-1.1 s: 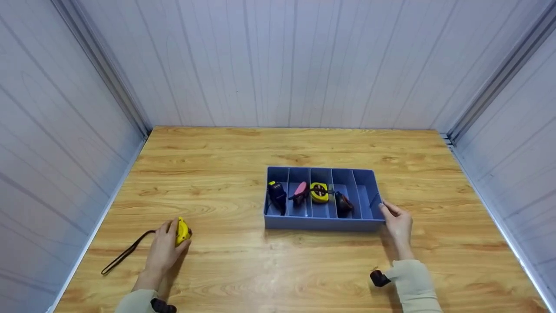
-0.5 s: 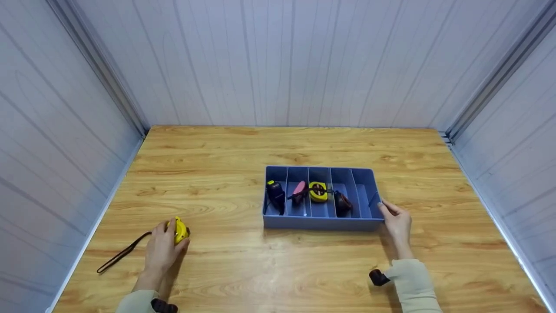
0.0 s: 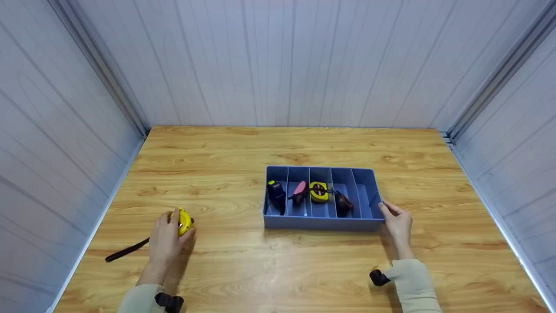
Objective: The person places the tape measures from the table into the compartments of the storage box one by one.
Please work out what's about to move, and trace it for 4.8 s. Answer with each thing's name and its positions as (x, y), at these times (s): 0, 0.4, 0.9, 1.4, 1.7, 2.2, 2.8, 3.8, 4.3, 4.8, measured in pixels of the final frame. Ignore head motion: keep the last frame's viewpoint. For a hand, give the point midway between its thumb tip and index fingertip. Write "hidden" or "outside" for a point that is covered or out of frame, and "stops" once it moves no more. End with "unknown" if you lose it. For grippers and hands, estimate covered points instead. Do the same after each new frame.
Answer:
yellow tape measure with black wrist strap: (182, 223) (186, 217) (197, 213) (209, 209) (218, 206) (232, 204) (252, 199) (285, 193) (298, 190) (315, 188)
left hand: (182, 217) (188, 212) (199, 208) (212, 203) (221, 201) (236, 198) (256, 193) (289, 188) (304, 186) (319, 184)

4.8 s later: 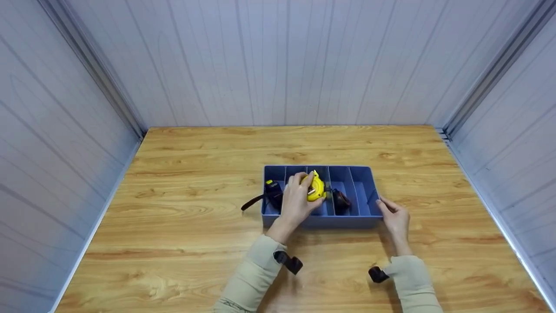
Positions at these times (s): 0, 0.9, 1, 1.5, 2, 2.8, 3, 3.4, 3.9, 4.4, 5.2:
yellow tape measure with black wrist strap: (313, 187) (338, 183) (340, 184) (352, 183) (360, 184) (366, 186) (367, 186) (367, 188) (364, 196) (361, 196) (359, 194)
left hand: (317, 183) (341, 180) (344, 181) (356, 181) (363, 181) (369, 183) (370, 184) (368, 186) (367, 193) (364, 191) (354, 186)

